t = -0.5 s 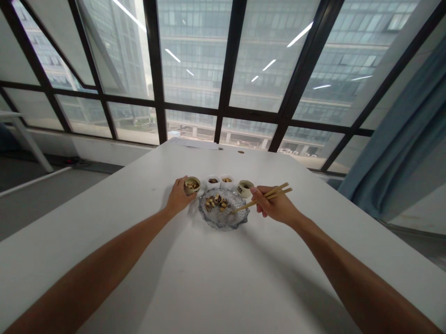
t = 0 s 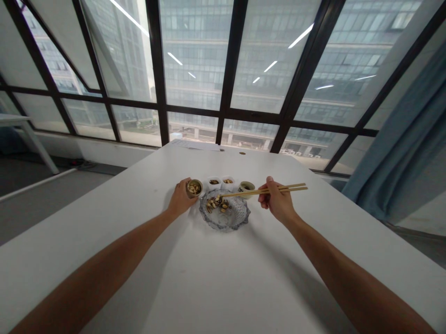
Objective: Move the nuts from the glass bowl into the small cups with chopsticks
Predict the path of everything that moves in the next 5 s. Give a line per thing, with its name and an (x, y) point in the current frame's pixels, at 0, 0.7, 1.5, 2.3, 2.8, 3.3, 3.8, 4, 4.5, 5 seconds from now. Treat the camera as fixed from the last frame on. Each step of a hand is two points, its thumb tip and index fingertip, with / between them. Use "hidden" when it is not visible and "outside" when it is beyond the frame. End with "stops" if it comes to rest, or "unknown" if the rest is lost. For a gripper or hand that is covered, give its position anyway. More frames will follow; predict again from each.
wooden chopsticks: (265, 191) (290, 183) (280, 187) (261, 198) (258, 199) (259, 202) (257, 202) (257, 201) (260, 200) (258, 197)
left hand: (196, 196)/(191, 180) (243, 193)/(240, 173) (248, 195)/(247, 177) (197, 188)/(197, 184) (192, 188)/(189, 180) stops
right hand: (268, 175)/(260, 190) (291, 169)/(282, 182) (275, 177)/(274, 191) (252, 188)/(253, 201) (247, 188)/(254, 204) (246, 195)/(254, 208) (245, 197)/(253, 209) (246, 197)/(252, 208) (249, 191)/(256, 206) (249, 188)/(251, 202)

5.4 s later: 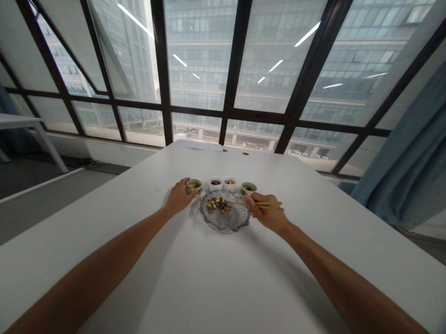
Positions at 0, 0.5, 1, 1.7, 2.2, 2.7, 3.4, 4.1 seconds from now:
wooden chopsticks: (255, 203) (266, 191) (240, 184) (247, 203) (248, 200) (244, 203) (243, 204) (249, 201)
right hand: (244, 195)/(250, 211) (271, 175)/(264, 190) (232, 177)/(235, 188) (236, 198)/(244, 210) (235, 195)/(244, 207) (235, 200)/(243, 210) (236, 200)/(245, 212) (237, 196)/(245, 210)

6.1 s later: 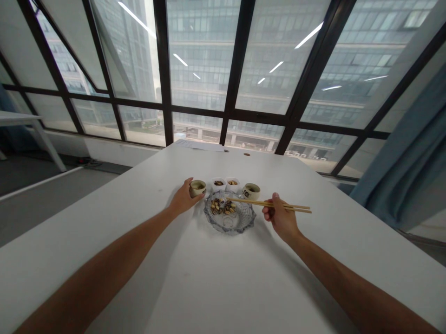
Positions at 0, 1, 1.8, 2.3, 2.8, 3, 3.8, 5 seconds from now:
wooden chopsticks: (269, 204) (231, 190) (249, 200) (246, 200) (242, 208) (246, 208) (278, 205) (285, 200)
scalloped glass bowl: (229, 212) (229, 212) (229, 212) (229, 212) (229, 212) (229, 212) (234, 215) (235, 220)
left hand: (202, 195)/(194, 179) (201, 198)/(197, 180) (201, 196)/(195, 179) (201, 195)/(194, 179) (200, 195)/(194, 179) (200, 193)/(193, 179) (209, 207)/(216, 196) (222, 191)/(222, 178)
right hand: (275, 192)/(267, 203) (221, 183)/(224, 194) (238, 191)/(240, 204) (240, 189)/(241, 205) (232, 203)/(237, 215) (237, 201)/(240, 214) (281, 193)/(272, 203) (290, 187)/(281, 199)

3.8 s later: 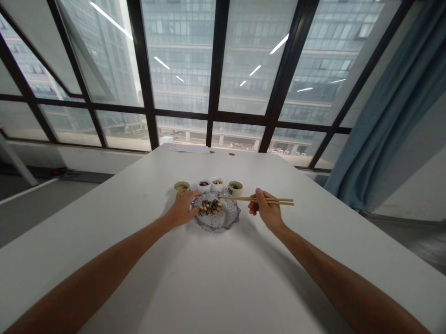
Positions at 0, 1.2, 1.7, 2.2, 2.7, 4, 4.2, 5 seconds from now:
wooden chopsticks: (256, 199) (262, 194) (244, 188) (254, 194) (244, 201) (250, 200) (254, 201) (263, 199)
left hand: (195, 208)/(202, 196) (208, 191)/(208, 179) (207, 193)/(206, 175) (206, 186)/(203, 176) (203, 200)/(203, 196) (191, 190)/(183, 177) stops
right hand: (257, 187)/(252, 198) (265, 182)/(259, 193) (241, 179)/(237, 189) (248, 183)/(245, 197) (233, 195)/(237, 208) (256, 187)/(253, 199) (259, 189)/(255, 200) (260, 187)/(251, 196)

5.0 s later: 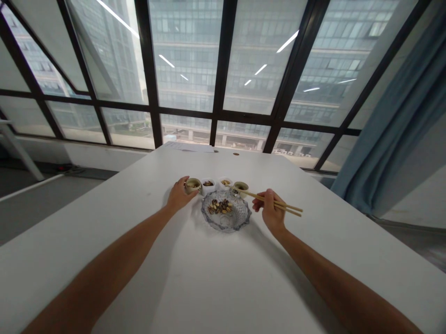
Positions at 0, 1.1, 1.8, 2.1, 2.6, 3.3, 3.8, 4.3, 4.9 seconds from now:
wooden chopsticks: (270, 201) (255, 195) (254, 195) (259, 192) (268, 178) (269, 181) (270, 180) (265, 182) (230, 178)
right hand: (268, 189)/(258, 197) (243, 194)/(250, 201) (241, 194)/(250, 202) (246, 188)/(252, 197) (265, 166)/(264, 177) (259, 173)/(262, 184) (261, 170)/(262, 181) (256, 173)/(258, 183) (225, 170)/(225, 180)

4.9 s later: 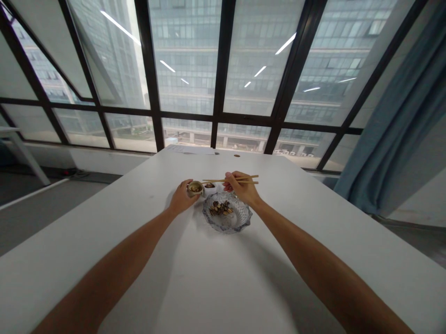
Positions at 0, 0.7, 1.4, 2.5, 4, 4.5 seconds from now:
wooden chopsticks: (231, 180) (253, 206) (254, 200) (285, 188) (255, 202) (258, 201)
left hand: (198, 195)/(193, 181) (198, 193)/(191, 181) (197, 192)/(191, 181) (245, 194)/(237, 186) (200, 197)/(202, 194) (201, 201)/(204, 198)
right hand: (226, 172)/(226, 182) (241, 201)/(243, 210) (254, 191)/(252, 201) (288, 177)/(282, 187) (250, 198)/(255, 209) (249, 197)/(253, 208)

